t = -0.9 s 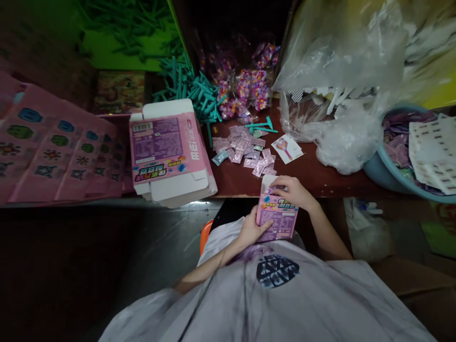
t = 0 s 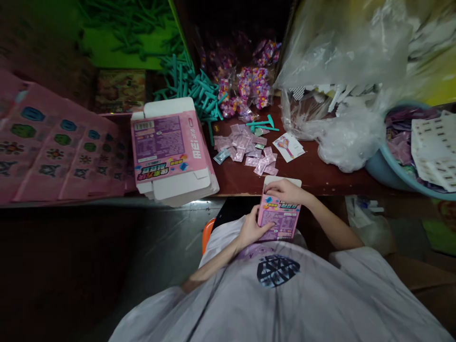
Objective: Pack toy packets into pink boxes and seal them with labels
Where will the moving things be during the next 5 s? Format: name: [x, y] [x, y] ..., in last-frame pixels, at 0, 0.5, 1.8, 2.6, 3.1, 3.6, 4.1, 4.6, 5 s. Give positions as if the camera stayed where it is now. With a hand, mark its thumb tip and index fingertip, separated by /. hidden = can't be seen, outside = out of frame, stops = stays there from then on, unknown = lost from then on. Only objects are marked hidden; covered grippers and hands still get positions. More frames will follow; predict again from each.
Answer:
pink toy box: [279, 213] [276, 213] [260, 227] [200, 116] [122, 98] [113, 90] stops
pink toy box: [167, 148] [167, 148] [167, 148] [167, 148] [167, 148] [164, 153] [217, 176] [250, 184] [263, 214]
left hand: [273, 224]/[265, 209] [271, 209]/[268, 190] [258, 217]/[254, 217] [141, 198]/[112, 176] [172, 182]/[138, 177] [157, 177]/[141, 176] [188, 185]/[184, 175] [233, 191]/[228, 183] [248, 183]/[254, 184]
right hand: [269, 190]/[265, 193] [304, 188]/[296, 190] [274, 217]/[268, 213] [200, 125]/[158, 77] [129, 103]/[94, 87] [190, 163]/[193, 148] [242, 191]/[248, 175] [261, 204]/[260, 199] [277, 190]/[276, 189]

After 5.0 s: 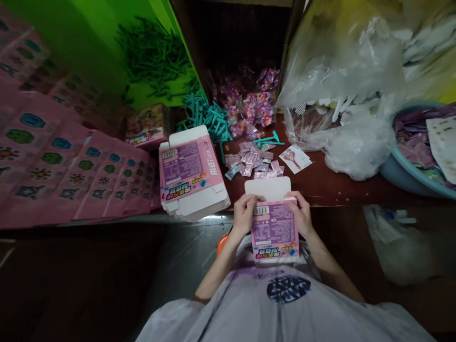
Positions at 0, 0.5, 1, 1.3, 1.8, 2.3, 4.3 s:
pink toy box: [274, 226] [277, 228] [277, 232] [280, 234] [302, 240] [274, 226] [283, 223]
left hand: [256, 195]/[263, 196] [265, 196]/[265, 193] [262, 204]/[261, 217] [272, 220]/[271, 215] [276, 227]/[282, 211] [311, 245]/[305, 238] [228, 137]/[230, 130]
right hand: [285, 201]/[286, 200] [290, 192]/[291, 186] [289, 198]/[285, 211] [294, 198]/[289, 206] [299, 163]/[310, 155] [305, 171]/[314, 164] [336, 112]/[341, 107]

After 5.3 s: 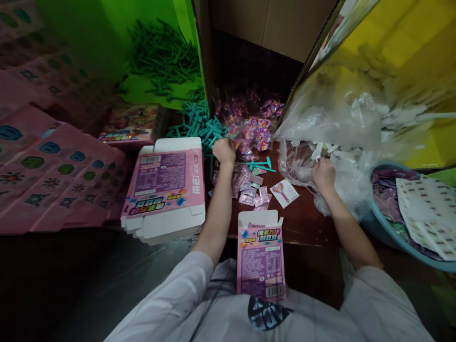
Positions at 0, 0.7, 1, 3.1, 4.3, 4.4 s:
pink toy box: [261, 258] [261, 258] [261, 258] [249, 277] [234, 167] [178, 131]
bag of colorful beads: [246, 141] [256, 192] [262, 211] hidden hidden hidden
white sword-shaped pegboard: [318, 152] [274, 219] [274, 232] hidden hidden hidden
teal plastic tool: hidden [233, 192] [240, 209] hidden hidden hidden
left hand: [231, 142]/[231, 141] [243, 200]/[245, 197] [247, 216]/[250, 213] [243, 246]/[247, 216] [168, 236]/[156, 218] [162, 229]/[155, 212]
right hand: [319, 165]/[318, 161] [291, 206]/[294, 203] [277, 221]/[279, 204] [272, 245]/[266, 244] [246, 179]/[230, 152] [199, 141]/[159, 116]

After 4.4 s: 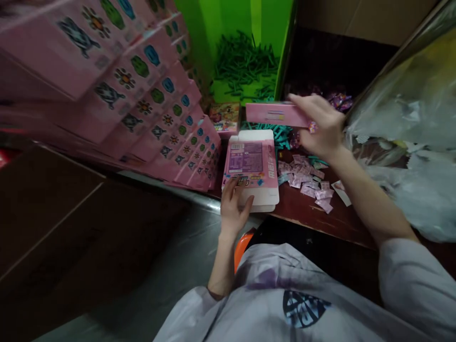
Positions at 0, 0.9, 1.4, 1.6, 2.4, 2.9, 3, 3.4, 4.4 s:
pink toy box: [279, 115] [227, 108] stops
pink toy box: [251, 167] [252, 165] [304, 192] [319, 222] [314, 247] [323, 248] [341, 258] [337, 255] [328, 251]
left hand: [252, 196]/[248, 181] [240, 178]/[232, 172] [278, 185]/[285, 185] [307, 212]/[301, 212] [313, 216]/[310, 215] [311, 226]/[312, 222] [326, 242]/[327, 229] unknown
right hand: [305, 122]/[289, 99] [269, 170]/[271, 163] [313, 217]/[306, 212] [351, 219]/[341, 209] [337, 220]/[335, 214] [354, 205]/[347, 204] [351, 194]/[361, 188] [343, 196]/[361, 189] [350, 218]/[347, 214]

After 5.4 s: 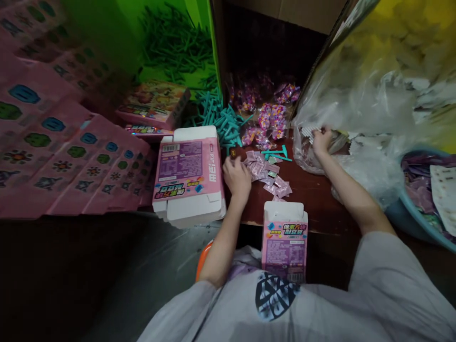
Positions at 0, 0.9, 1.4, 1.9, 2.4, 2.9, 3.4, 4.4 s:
pink toy box: [285, 244] [285, 244] [285, 244] [285, 244] [285, 244] [285, 244] [289, 249] [281, 260]
bag of colorful beads: [271, 122] [275, 115] [303, 120] [319, 160] [279, 183] [282, 201] [286, 207] hidden
white sword-shaped pegboard: hidden [268, 125] [320, 135] [359, 180] [298, 206] [304, 213] [306, 224] hidden
left hand: [243, 167]/[244, 159] [239, 158]/[242, 155] [246, 151]/[248, 146] [289, 221]/[294, 217] [284, 192]/[273, 183] [287, 209]/[276, 189] [287, 207]/[285, 198] [277, 233]/[280, 210]

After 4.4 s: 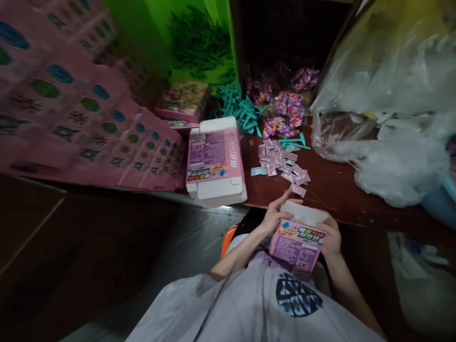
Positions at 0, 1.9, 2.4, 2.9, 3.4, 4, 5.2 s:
pink toy box: [297, 242] [174, 90] [176, 90] [164, 94] stops
left hand: [294, 214]/[296, 194] [223, 169]/[218, 155] stops
right hand: [317, 223]/[314, 213] [195, 108]/[185, 99] [176, 82]/[184, 93] [204, 122]/[202, 117] [222, 125]/[212, 122] [217, 117]/[224, 90] [210, 92]/[198, 62]

